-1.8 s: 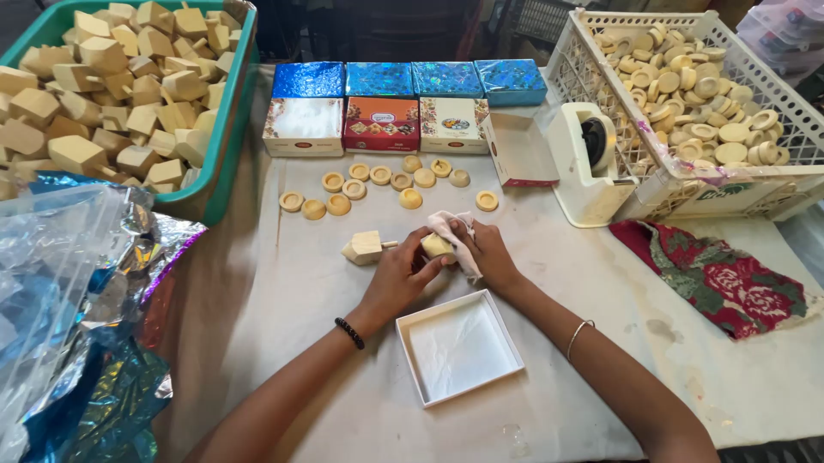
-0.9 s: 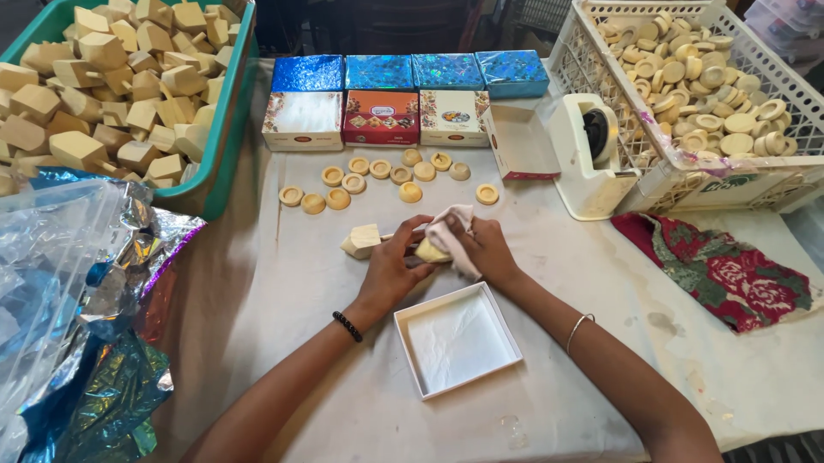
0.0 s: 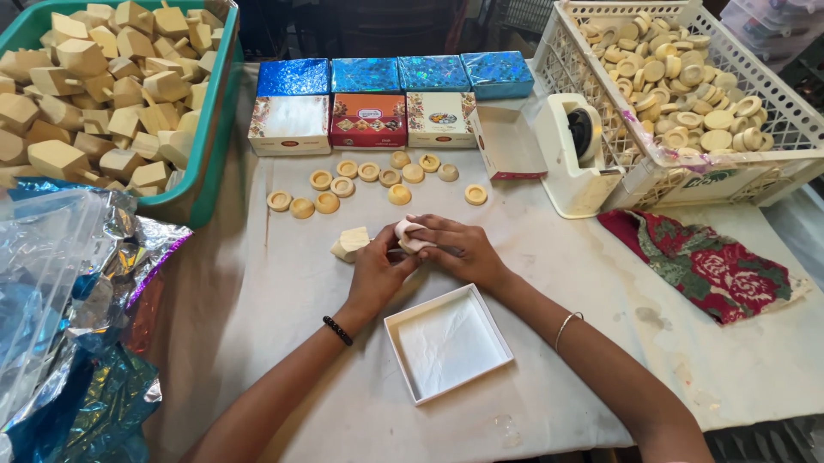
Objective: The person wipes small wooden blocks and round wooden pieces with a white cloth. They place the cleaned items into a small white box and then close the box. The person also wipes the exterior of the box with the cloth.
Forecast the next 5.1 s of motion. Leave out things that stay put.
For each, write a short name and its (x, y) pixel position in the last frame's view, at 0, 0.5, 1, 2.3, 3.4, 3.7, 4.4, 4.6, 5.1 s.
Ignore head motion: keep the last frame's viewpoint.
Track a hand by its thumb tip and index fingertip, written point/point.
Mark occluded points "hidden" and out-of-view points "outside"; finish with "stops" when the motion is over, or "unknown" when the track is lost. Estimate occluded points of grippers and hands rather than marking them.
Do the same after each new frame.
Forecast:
pale yellow wooden dreidel: (416, 240) (409, 231) (404, 237) hidden (404, 242) (402, 238) (397, 231) (410, 236) (420, 234)
white cloth: (409, 234) (429, 211) (415, 233) (406, 245) (409, 238) (410, 243) (419, 232) (436, 241) (449, 243)
left hand: (425, 253)/(411, 225) (414, 242)/(401, 218) (419, 249)/(407, 218) (412, 253)/(387, 211) (420, 261)/(392, 194) (418, 262)/(407, 202) (404, 238)/(402, 216) (418, 251)/(410, 218) (418, 253)/(402, 206)
right hand: (425, 253)/(413, 232) (441, 237)/(437, 208) (426, 237)/(421, 216) (426, 247)/(407, 225) (417, 255)/(409, 212) (418, 257)/(410, 218) (429, 246)/(423, 209) (445, 247)/(446, 242) (449, 246)/(440, 251)

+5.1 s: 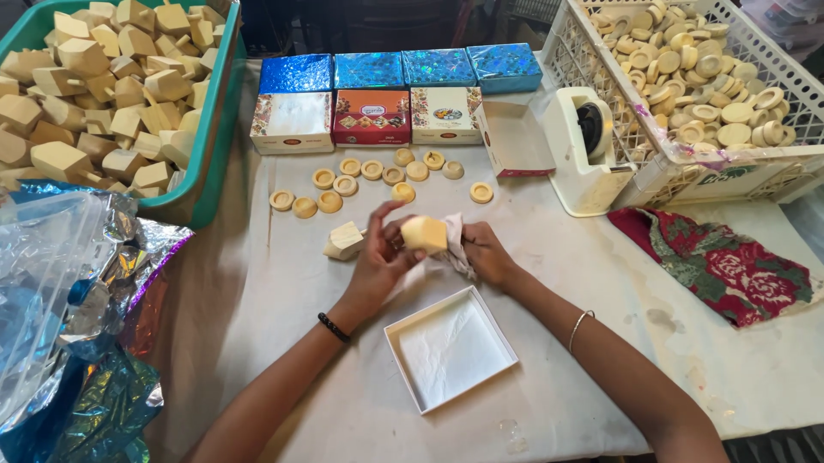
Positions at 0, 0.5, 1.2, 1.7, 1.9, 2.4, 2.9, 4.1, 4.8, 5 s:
pale yellow wooden dreidel: (424, 234) (420, 256) (455, 270) (485, 345) (480, 362) (483, 354) (489, 350) (482, 357) stops
pale wooden dreidel: (344, 240) (344, 240) (344, 240) (344, 240) (344, 240) (344, 240) (344, 240) (406, 272) (393, 263) (397, 267)
white cloth: (455, 243) (439, 248) (442, 221) (433, 244) (435, 249) (426, 252) (422, 246) (427, 257) (410, 249) (416, 249)
left hand: (422, 253)/(406, 206) (417, 248)/(420, 241) (444, 290)/(453, 249) (462, 348)/(497, 333) (454, 358)/(494, 346) (462, 340)/(495, 338) (474, 358)/(506, 325) (396, 285)/(409, 252) (402, 280)/(392, 244) (401, 285)/(398, 246)
right hand: (454, 245)/(445, 250) (441, 256)/(425, 226) (451, 213)/(445, 228) (437, 230)/(440, 240) (434, 234)/(441, 243) (429, 243)/(435, 248) (426, 239)/(432, 245) (429, 267)/(432, 258) (421, 271)/(402, 240) (432, 267)/(414, 251)

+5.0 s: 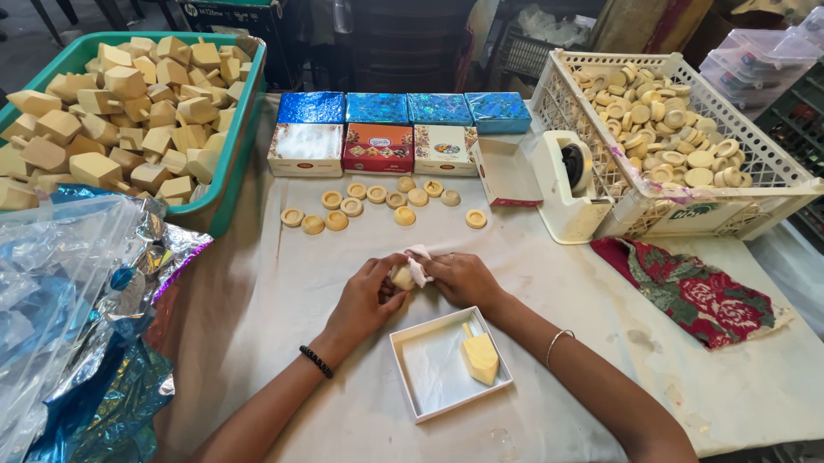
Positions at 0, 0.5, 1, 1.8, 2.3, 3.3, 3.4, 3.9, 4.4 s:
white cloth: (418, 264) (408, 274) (416, 269) (413, 269) (407, 284) (414, 275) stops
left hand: (406, 294)/(404, 257) (392, 271)/(390, 277) (403, 276)/(394, 273) (400, 275)/(394, 264) (405, 299)/(394, 280) (406, 297)/(394, 270) (406, 296)/(393, 269) (410, 294)/(392, 275) (401, 288)/(398, 258)
right hand: (433, 281)/(417, 265) (417, 298)/(399, 255) (417, 300)/(407, 246) (424, 287)/(408, 250) (416, 302)/(401, 264) (419, 290)/(413, 253) (422, 287)/(418, 257) (429, 287)/(428, 271) (434, 277)/(421, 262)

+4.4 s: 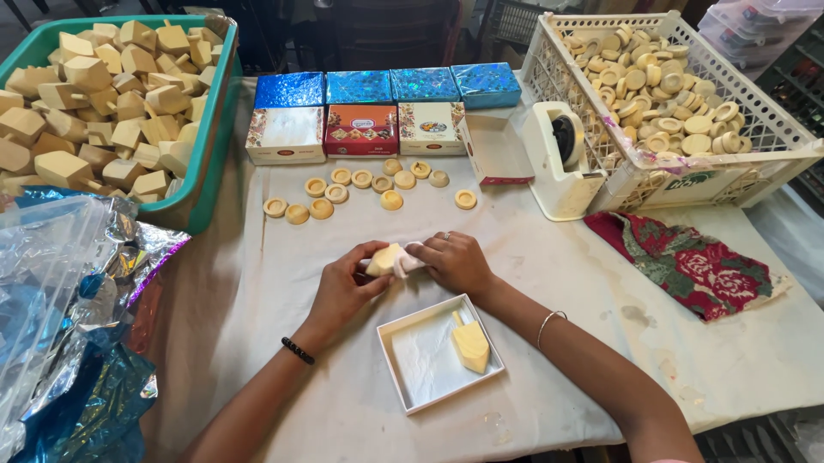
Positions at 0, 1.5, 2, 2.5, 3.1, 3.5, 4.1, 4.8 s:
pale wooden dreidel: (385, 260) (385, 262) (385, 262) (389, 256) (361, 239) (375, 249) (394, 271) (376, 261)
white cloth: (408, 261) (409, 258) (406, 255) (409, 253) (413, 251) (423, 235) (410, 253) (386, 253)
right hand: (424, 263)/(410, 248) (424, 262)/(415, 248) (427, 262)/(412, 244) (424, 260)/(416, 246) (433, 255)/(416, 238) (442, 245)/(416, 215) (425, 264)/(413, 241) (419, 293)/(394, 274)

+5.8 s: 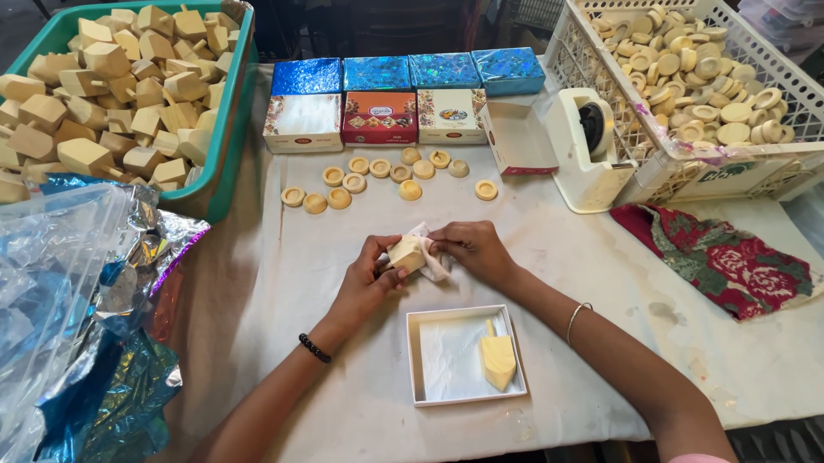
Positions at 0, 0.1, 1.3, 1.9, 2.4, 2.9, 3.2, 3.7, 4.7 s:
white cloth: (427, 252) (429, 251) (405, 254) (413, 267) (420, 271) (425, 260) stops
left hand: (405, 270)/(401, 242) (405, 269)/(401, 242) (380, 246)/(401, 261) (387, 249)/(407, 250) (398, 259)/(413, 253) (402, 260)/(407, 250) (405, 262)/(403, 246) (405, 263)/(403, 243) (409, 265)/(400, 238)
right hand: (435, 245)/(432, 236) (436, 244)/(432, 237) (435, 260)/(407, 244) (433, 266)/(405, 242) (428, 277)/(405, 239) (436, 257)/(413, 232) (431, 254)/(425, 241) (432, 253)/(431, 246) (433, 258)/(435, 250)

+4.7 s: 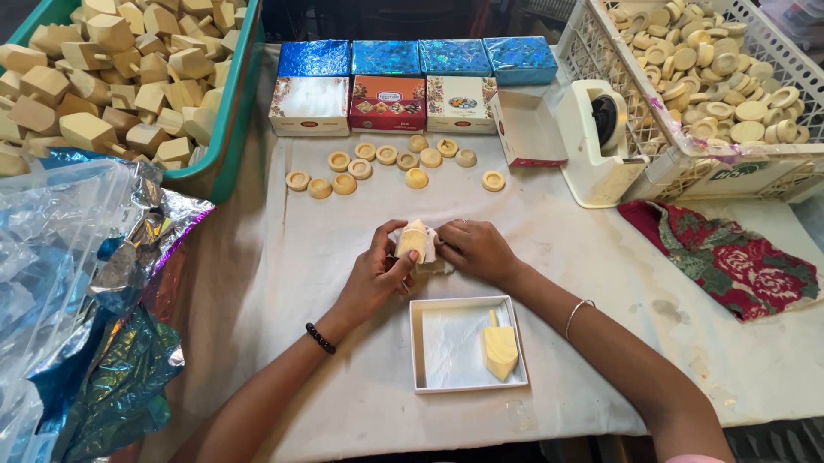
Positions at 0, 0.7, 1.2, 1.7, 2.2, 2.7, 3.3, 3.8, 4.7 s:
pale wooden dreidel: (412, 243) (416, 242) (417, 244) (416, 251) (447, 316) (463, 342) (437, 342) (431, 357) (426, 350)
white cloth: (431, 248) (437, 249) (438, 250) (435, 248) (416, 244) stops
left hand: (415, 253)/(407, 225) (421, 274)/(408, 214) (425, 284)/(409, 217) (428, 294)/(412, 228) (447, 346)/(451, 289) (462, 382)/(467, 305) (442, 379)/(429, 310) (447, 389)/(451, 367) (393, 395)/(454, 356)

